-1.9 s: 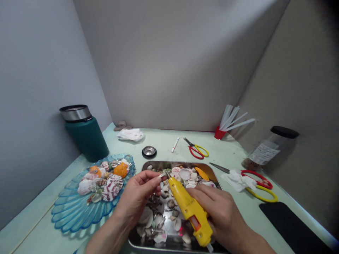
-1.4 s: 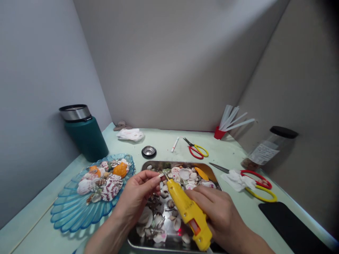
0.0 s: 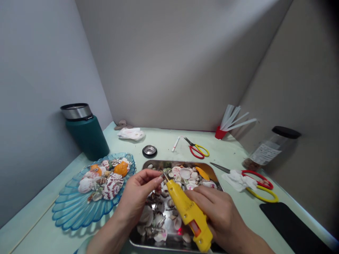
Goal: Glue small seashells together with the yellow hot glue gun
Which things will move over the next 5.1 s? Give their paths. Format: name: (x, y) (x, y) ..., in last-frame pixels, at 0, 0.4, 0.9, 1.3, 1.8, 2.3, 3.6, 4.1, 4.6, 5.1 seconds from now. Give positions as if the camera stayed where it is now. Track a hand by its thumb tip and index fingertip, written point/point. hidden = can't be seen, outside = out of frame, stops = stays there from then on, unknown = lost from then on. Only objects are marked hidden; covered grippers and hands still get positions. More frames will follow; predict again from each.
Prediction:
yellow hot glue gun: (189, 213) (189, 211) (188, 212) (188, 212) (188, 213) (189, 209) (195, 205) (186, 211) stops
small metal hair clip: (163, 176) (162, 175) (162, 175) (162, 175) (162, 176) (163, 175) (153, 165) (145, 160) (146, 161) (150, 162)
left hand: (163, 177)/(162, 176) (163, 177)/(162, 176) (163, 177)/(162, 177) (163, 178)/(162, 177) (164, 178)/(162, 178) (163, 178)/(161, 178) (152, 169)/(151, 166) (143, 165)/(144, 163) (143, 165)/(144, 163) (147, 167)/(148, 164)
right hand: (187, 215)/(185, 200) (188, 212)/(185, 199) (187, 212)/(184, 198) (188, 212)/(184, 199) (186, 216)/(183, 199) (188, 211)/(185, 198) (208, 210)/(200, 190) (164, 181)/(164, 185) (165, 188)/(166, 187) (173, 173)/(173, 175)

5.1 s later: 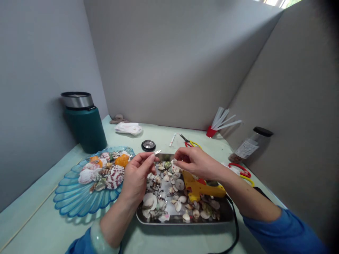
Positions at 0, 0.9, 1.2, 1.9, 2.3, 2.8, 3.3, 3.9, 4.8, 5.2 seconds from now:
small metal hair clip: (158, 152) (168, 163) (170, 163) (169, 162) (156, 152) (150, 150) (159, 154) (166, 163) hidden hidden
white ribbed spiral seashell: (174, 161) (174, 158) (173, 158) (171, 158) (159, 148) (153, 145) (161, 150) (171, 157) stops
small cream spiral seashell: hidden hidden hidden hidden hidden hidden (175, 155) (170, 161) stops
left hand: (155, 156)/(155, 154) (169, 164)/(167, 166) (170, 165)/(168, 166) (169, 165)/(167, 166) (157, 155)/(155, 154) (152, 153)/(150, 152) (158, 157)/(157, 156) (168, 163)/(165, 165) stops
right hand: (177, 162)/(176, 164) (175, 157)/(176, 160) (176, 158)/(175, 162) (179, 158)/(178, 154) (172, 159)/(170, 163) (155, 173)/(153, 167) (180, 152)/(178, 156) (180, 168)/(172, 164) stops

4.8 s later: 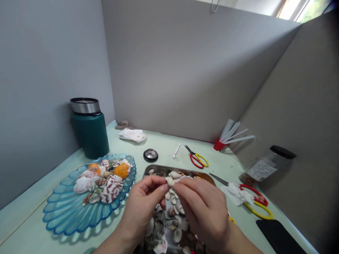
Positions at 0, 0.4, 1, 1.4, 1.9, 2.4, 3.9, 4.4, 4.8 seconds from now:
white ribbed spiral seashell: (174, 175) (173, 175) (175, 176) (173, 176) (174, 176) (175, 177) (179, 180) (181, 182) (181, 184)
small cream spiral seashell: (170, 181) (170, 181) (173, 184) (169, 183) (174, 182) (173, 182) (171, 183) (175, 188) (169, 191)
left hand: (171, 183)/(168, 184) (170, 184)/(168, 186) (172, 184)/(170, 185) (172, 183)/(169, 185) (172, 183)/(170, 185) (173, 187)/(171, 188) (170, 184)/(172, 185) (175, 189)/(174, 188) (176, 192)/(174, 186)
right hand: (180, 194)/(173, 187) (181, 192)/(174, 184) (185, 191)/(175, 185) (178, 193)/(169, 185) (185, 188)/(178, 185) (183, 192)/(174, 188) (179, 186)/(177, 188) (176, 185)/(175, 188) (178, 183)/(176, 188)

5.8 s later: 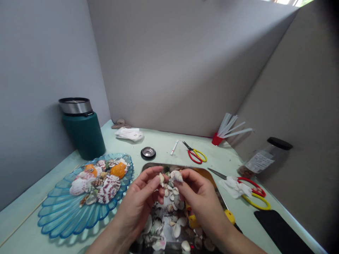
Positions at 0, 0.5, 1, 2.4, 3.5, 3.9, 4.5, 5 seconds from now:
left hand: (162, 177)/(162, 169) (165, 180)/(164, 174) (164, 177)/(164, 178) (163, 176)/(166, 177) (166, 179)/(167, 176) (167, 181)/(167, 178) (169, 182)/(168, 178) (169, 183)/(168, 179)
right hand: (174, 178)/(174, 182) (176, 178)/(174, 180) (179, 181)/(177, 186) (169, 183)/(169, 189) (171, 180)/(172, 188) stops

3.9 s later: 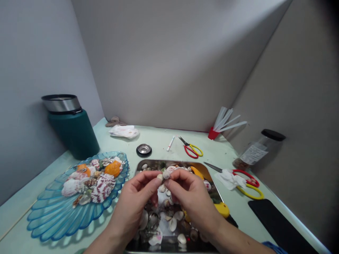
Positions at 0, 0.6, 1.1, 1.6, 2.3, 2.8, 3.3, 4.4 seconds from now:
right hand: (164, 179)/(169, 187) (165, 178)/(169, 186) (164, 177)/(167, 186) (165, 175)/(165, 180) (163, 177)/(164, 182) (163, 177)/(165, 183) (161, 180)/(163, 184) (170, 178)/(162, 175)

